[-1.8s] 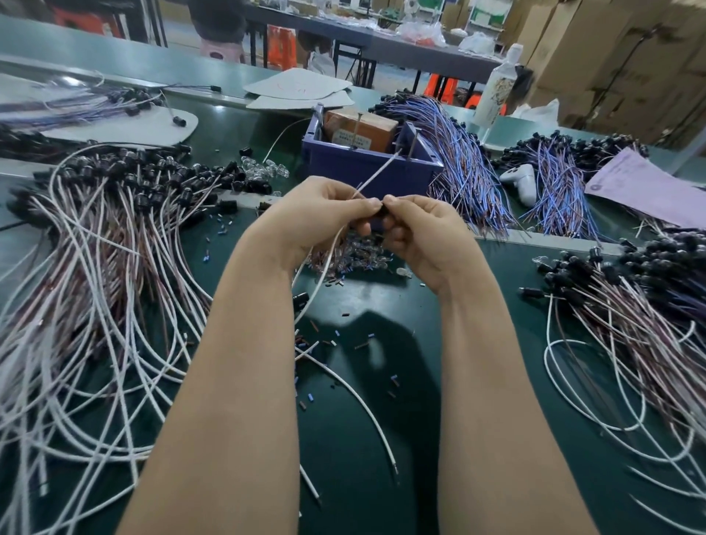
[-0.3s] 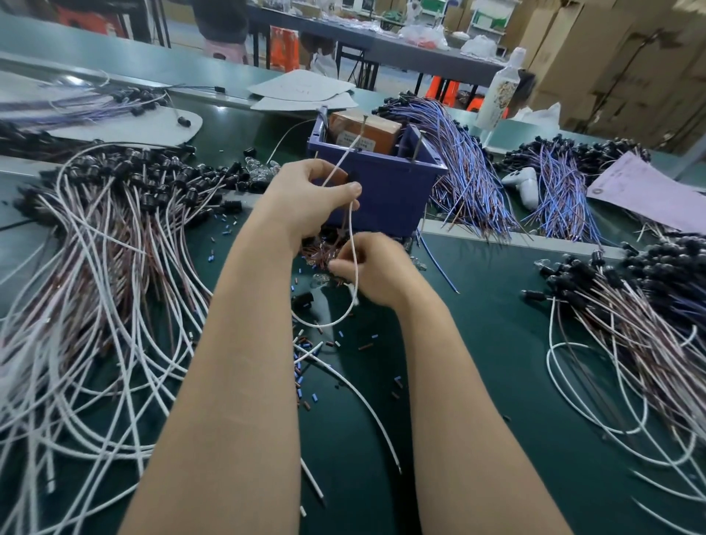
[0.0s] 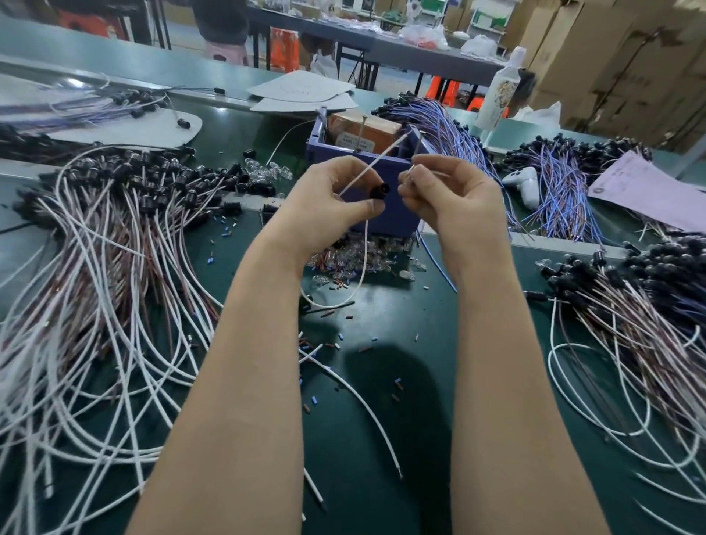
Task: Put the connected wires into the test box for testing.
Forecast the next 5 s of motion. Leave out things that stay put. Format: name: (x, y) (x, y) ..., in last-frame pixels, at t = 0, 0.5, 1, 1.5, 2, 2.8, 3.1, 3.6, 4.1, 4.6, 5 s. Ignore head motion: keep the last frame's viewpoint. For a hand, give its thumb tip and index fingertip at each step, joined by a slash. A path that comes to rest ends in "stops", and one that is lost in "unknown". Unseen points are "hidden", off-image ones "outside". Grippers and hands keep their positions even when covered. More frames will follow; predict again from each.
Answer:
white and brown wire pair with black bulb socket: (365, 237) (364, 229) (366, 237) (376, 286) (378, 315) (363, 314) (378, 293) (386, 295) (388, 294) (385, 298) (380, 292)
left hand: (384, 206)/(384, 193) (385, 198)/(390, 190) (386, 206)/(383, 206) (361, 186)/(369, 204) (331, 155)/(353, 175) (287, 168)/(311, 161) (335, 168)/(344, 165) (323, 162)/(331, 153) (328, 163)/(335, 157) (329, 166)/(338, 159) (289, 160)/(270, 136)
right hand: (413, 173)/(413, 164) (393, 181)/(394, 173) (389, 188)/(388, 190) (404, 243)/(400, 255) (323, 227)/(317, 217) (376, 213)/(363, 214) (413, 202)/(416, 198) (410, 202)/(403, 196) (413, 207)/(402, 205) (413, 212)/(398, 216) (384, 251)/(401, 248)

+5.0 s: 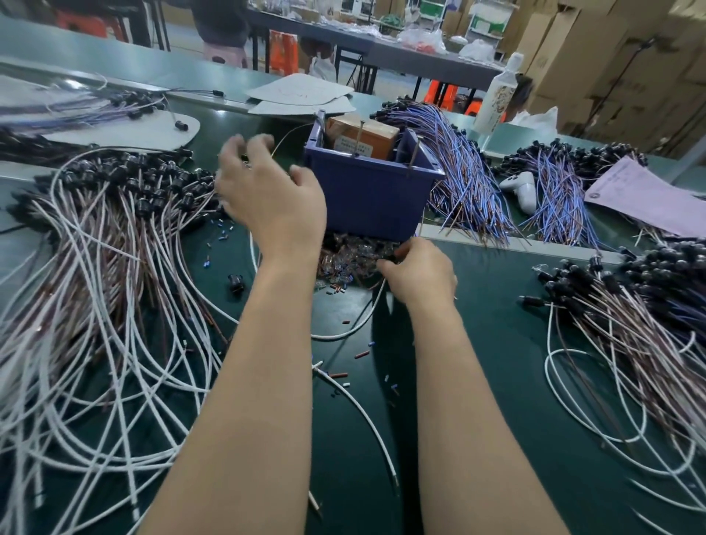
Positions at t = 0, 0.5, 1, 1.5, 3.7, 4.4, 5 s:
white and brown wire pair with black bulb socket: (377, 298) (391, 285) (387, 221) (377, 214) (154, 115) (106, 110) (161, 62)
left hand: (287, 165)/(268, 142) (383, 219)/(377, 239) (387, 212)/(381, 243) (368, 212)/(371, 230) (69, 121)/(63, 122) (79, 121)/(81, 121) (41, 53)/(38, 29)
right hand: (382, 256)/(399, 253) (396, 237)/(398, 226) (392, 210)/(384, 220) (394, 198)/(382, 214) (136, 121)/(130, 131) (117, 100)/(111, 103) (109, 60)/(108, 60)

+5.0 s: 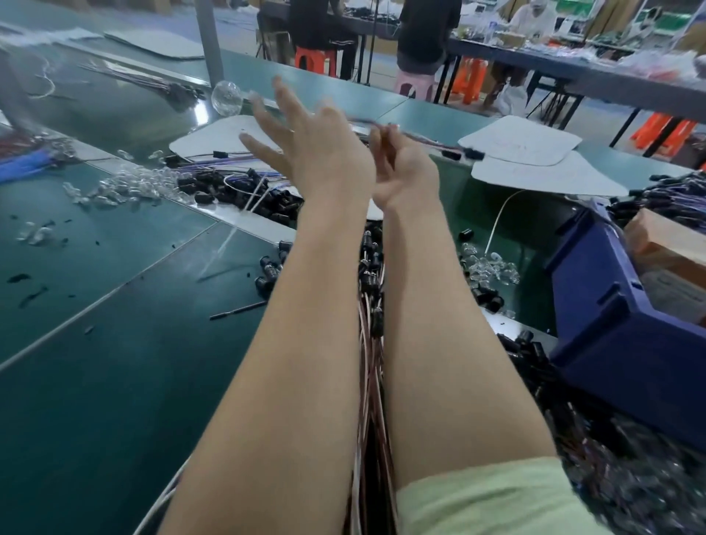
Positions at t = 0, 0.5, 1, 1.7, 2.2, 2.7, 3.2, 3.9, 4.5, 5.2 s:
white and brown wire pair with black bulb socket: hidden hidden (381, 324) outside outside outside outside outside outside outside
left hand: (331, 138)/(333, 111) (339, 165)/(345, 146) (337, 252)/(349, 250) outside outside outside outside outside outside outside
right hand: (382, 139)/(385, 143) (411, 198)/(405, 197) (369, 332)/(378, 321) outside outside outside outside outside outside outside

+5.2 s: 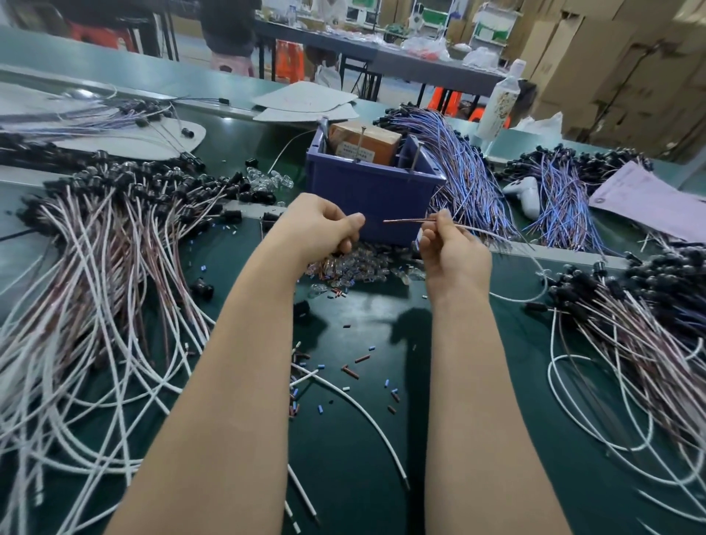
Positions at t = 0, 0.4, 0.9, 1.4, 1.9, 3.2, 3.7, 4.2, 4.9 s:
white and brown wire pair with black bulb socket: (480, 232) (467, 244) (381, 241) (349, 352) (356, 295) (361, 317) (364, 317) (363, 318) (359, 322)
left hand: (359, 213)/(355, 238) (398, 202)/(411, 223) (333, 181)/(349, 191) (379, 198)/(382, 208) (329, 187)/(342, 198) (314, 197)/(324, 211) (330, 204)/(345, 216) (338, 206)/(348, 220) (330, 223)/(340, 245)
right hand: (435, 210)/(429, 218) (400, 206)/(397, 210) (387, 139)/(377, 166) (365, 217)/(361, 231) (391, 206)/(386, 209) (403, 211)/(391, 202) (400, 212)/(388, 204) (405, 221)/(391, 210) (372, 273)/(391, 281)

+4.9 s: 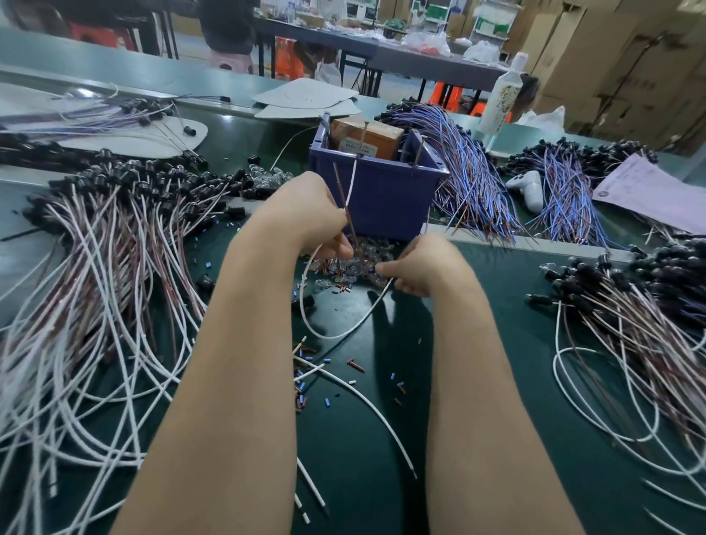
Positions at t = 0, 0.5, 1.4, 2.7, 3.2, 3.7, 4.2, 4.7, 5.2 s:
white and brown wire pair with black bulb socket: (364, 317) (448, 233) (682, 358) hidden hidden hidden hidden hidden hidden
white and brown wire pair with black bulb socket: hidden hidden hidden hidden hidden (199, 212) (238, 121) (455, 181) (442, 192)
left hand: (334, 218)/(345, 240) (465, 186)/(449, 223) (671, 326)/(650, 346) unknown
right hand: (376, 268)/(396, 276) (462, 160)/(473, 153) outside (176, 232)/(191, 244) (195, 244)/(192, 249) (197, 205)/(196, 211) (245, 107)/(254, 101) (461, 169)/(443, 191) (468, 196)/(450, 210)

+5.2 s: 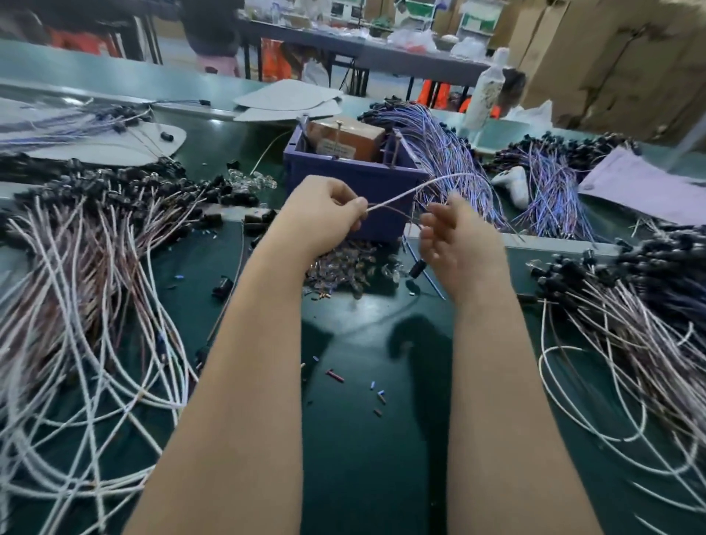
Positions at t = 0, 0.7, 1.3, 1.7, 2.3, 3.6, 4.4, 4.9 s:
white and brown wire pair with black bulb socket: (417, 192) (426, 201) (406, 263) (416, 271) (408, 239) (386, 261) (387, 287) (386, 290)
left hand: (365, 197)/(368, 215) (365, 201)/(368, 219) (356, 196)/(357, 201) (345, 197)/(355, 217) (391, 202)/(396, 211) (318, 176)/(332, 167) (326, 181)/(334, 173) (329, 180)/(338, 172)
right hand: (445, 195)/(427, 210) (385, 200)/(387, 224) (375, 208)/(367, 225) (385, 214)/(375, 232) (390, 198)/(384, 201) (411, 225)/(405, 200) (404, 220)/(395, 190) (402, 217)/(393, 187)

